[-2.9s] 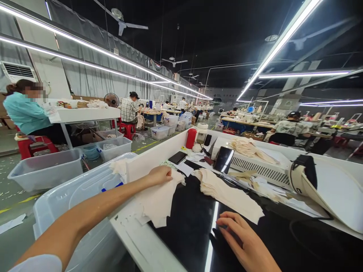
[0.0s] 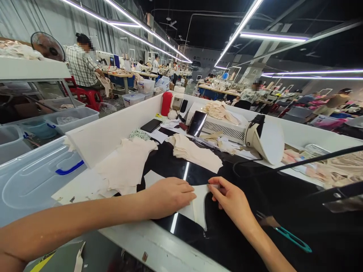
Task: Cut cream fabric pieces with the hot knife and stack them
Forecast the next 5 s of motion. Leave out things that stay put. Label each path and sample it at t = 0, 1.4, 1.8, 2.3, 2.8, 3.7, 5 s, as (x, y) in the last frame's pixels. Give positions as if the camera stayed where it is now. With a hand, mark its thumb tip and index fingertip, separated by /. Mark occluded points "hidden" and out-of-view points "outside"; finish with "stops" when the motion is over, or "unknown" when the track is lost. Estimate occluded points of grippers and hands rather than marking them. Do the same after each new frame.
cream fabric piece: (184, 198) (175, 190) (175, 188) (174, 189) stops
black corded hot knife: (340, 202) hidden (320, 196) (307, 217) (302, 213) stops
left hand: (188, 200)/(193, 199) (195, 223)/(188, 234) (200, 227)/(193, 231) (196, 223)/(195, 231) (200, 224)/(199, 231) (194, 218)/(200, 227) (191, 221)/(195, 225)

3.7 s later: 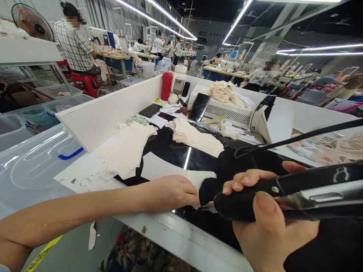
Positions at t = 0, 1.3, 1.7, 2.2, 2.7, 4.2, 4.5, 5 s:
black corded hot knife: (301, 193) (300, 193) (300, 188) (300, 191) (298, 191) (292, 184) stops
left hand: (192, 198)/(197, 206) (188, 201)/(192, 204) (187, 201)/(193, 202) stops
right hand: (252, 184)/(285, 164) (249, 182)/(281, 167) (254, 177)/(286, 163) (249, 178)/(281, 163) (248, 179)/(280, 164) (243, 174)/(276, 162) (244, 176)/(278, 162) (243, 172)/(275, 160)

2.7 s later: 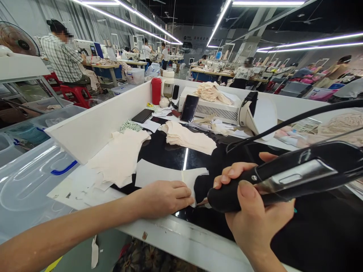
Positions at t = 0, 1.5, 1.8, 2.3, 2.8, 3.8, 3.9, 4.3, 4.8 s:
cream fabric piece: (167, 176) (166, 176) (166, 176) (166, 176) (166, 176) (158, 178) (156, 176) (156, 180) (155, 179)
black corded hot knife: (284, 178) (278, 173) (279, 174) (279, 172) (273, 170) (302, 158) (299, 155) (288, 154) (285, 156)
left hand: (187, 201)/(193, 202) (185, 201)/(190, 200) (185, 201)/(190, 201) (185, 201)/(190, 201) (186, 201)/(190, 201) (184, 205)/(193, 210) (194, 201)/(200, 203) (205, 199)/(207, 194) (201, 196)/(205, 191)
right hand: (235, 173)/(262, 155) (230, 169)/(259, 154) (231, 170)/(260, 154) (230, 167)/(258, 152) (227, 168)/(254, 152) (259, 150)/(289, 144) (257, 149)/(283, 144) (249, 150)/(271, 146) (248, 151)/(271, 146)

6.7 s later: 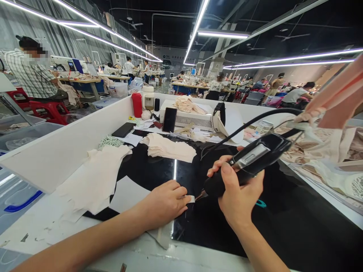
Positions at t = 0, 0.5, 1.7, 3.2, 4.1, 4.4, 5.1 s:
cream fabric piece: (138, 197) (139, 197) (139, 194) (138, 194) (139, 193) (147, 193) (148, 192)
black corded hot knife: (247, 161) (244, 161) (232, 159) (237, 165) (245, 166) (251, 173) (256, 185)
left hand: (186, 207)/(188, 201) (183, 207)/(188, 201) (179, 204)/(182, 206) (178, 204)/(181, 207) (172, 202)/(181, 200) (160, 207)/(176, 206) (174, 216)/(175, 212)
right hand: (219, 160)/(236, 152) (217, 160)/(234, 153) (206, 158)/(223, 147) (211, 163)/(229, 152) (215, 165)/(236, 154) (216, 172)/(240, 161) (216, 181)/(243, 171)

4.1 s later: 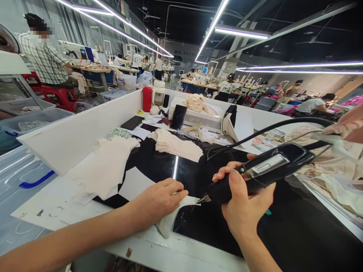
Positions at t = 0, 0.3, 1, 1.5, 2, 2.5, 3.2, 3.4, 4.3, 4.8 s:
cream fabric piece: (145, 185) (151, 186) (153, 185) (153, 186) (155, 187) (155, 187) (155, 186) stops
black corded hot knife: (260, 171) (266, 178) (272, 190) (272, 192) (253, 174) (248, 169) (233, 163) (234, 165) (231, 162) (238, 165)
left hand: (176, 197)/(185, 196) (164, 200)/(179, 201) (176, 211)/(178, 207) (184, 242)/(185, 208) (185, 246)/(186, 207) (184, 247)/(187, 209) (181, 249)/(187, 210) (183, 240)/(185, 207) (180, 243)/(182, 208) (180, 243)/(182, 208)
right hand: (228, 166)/(250, 158) (229, 173)/(254, 165) (229, 182)/(258, 176) (228, 182)/(256, 177) (220, 165)/(242, 160) (216, 163)/(237, 156) (206, 160)/(223, 154) (206, 161)/(224, 156) (204, 157)/(224, 154) (209, 159)/(230, 155)

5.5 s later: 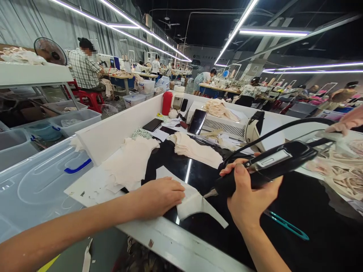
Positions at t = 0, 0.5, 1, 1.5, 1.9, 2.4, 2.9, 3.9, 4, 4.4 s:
cream fabric piece: (186, 195) (183, 194) (182, 192) (174, 198) (175, 194) (175, 192) stops
black corded hot knife: (264, 166) (302, 191) (287, 193) (286, 195) (294, 194) (294, 195) (293, 195) (274, 183) (275, 181) (268, 175)
left hand: (179, 201)/(186, 201) (179, 209)/(179, 212) (177, 211)/(178, 214) (199, 223)/(195, 233) (196, 221)/(203, 221) (198, 223)/(200, 219) (197, 223)/(199, 220) stops
right hand: (236, 161)/(256, 158) (257, 180)/(282, 172) (247, 182)/(268, 175) (249, 184)/(269, 177) (249, 185)/(271, 177) (250, 186)/(273, 178) (250, 186)/(274, 179) (238, 173)/(262, 168) (239, 171)/(262, 166) (233, 169)/(256, 165)

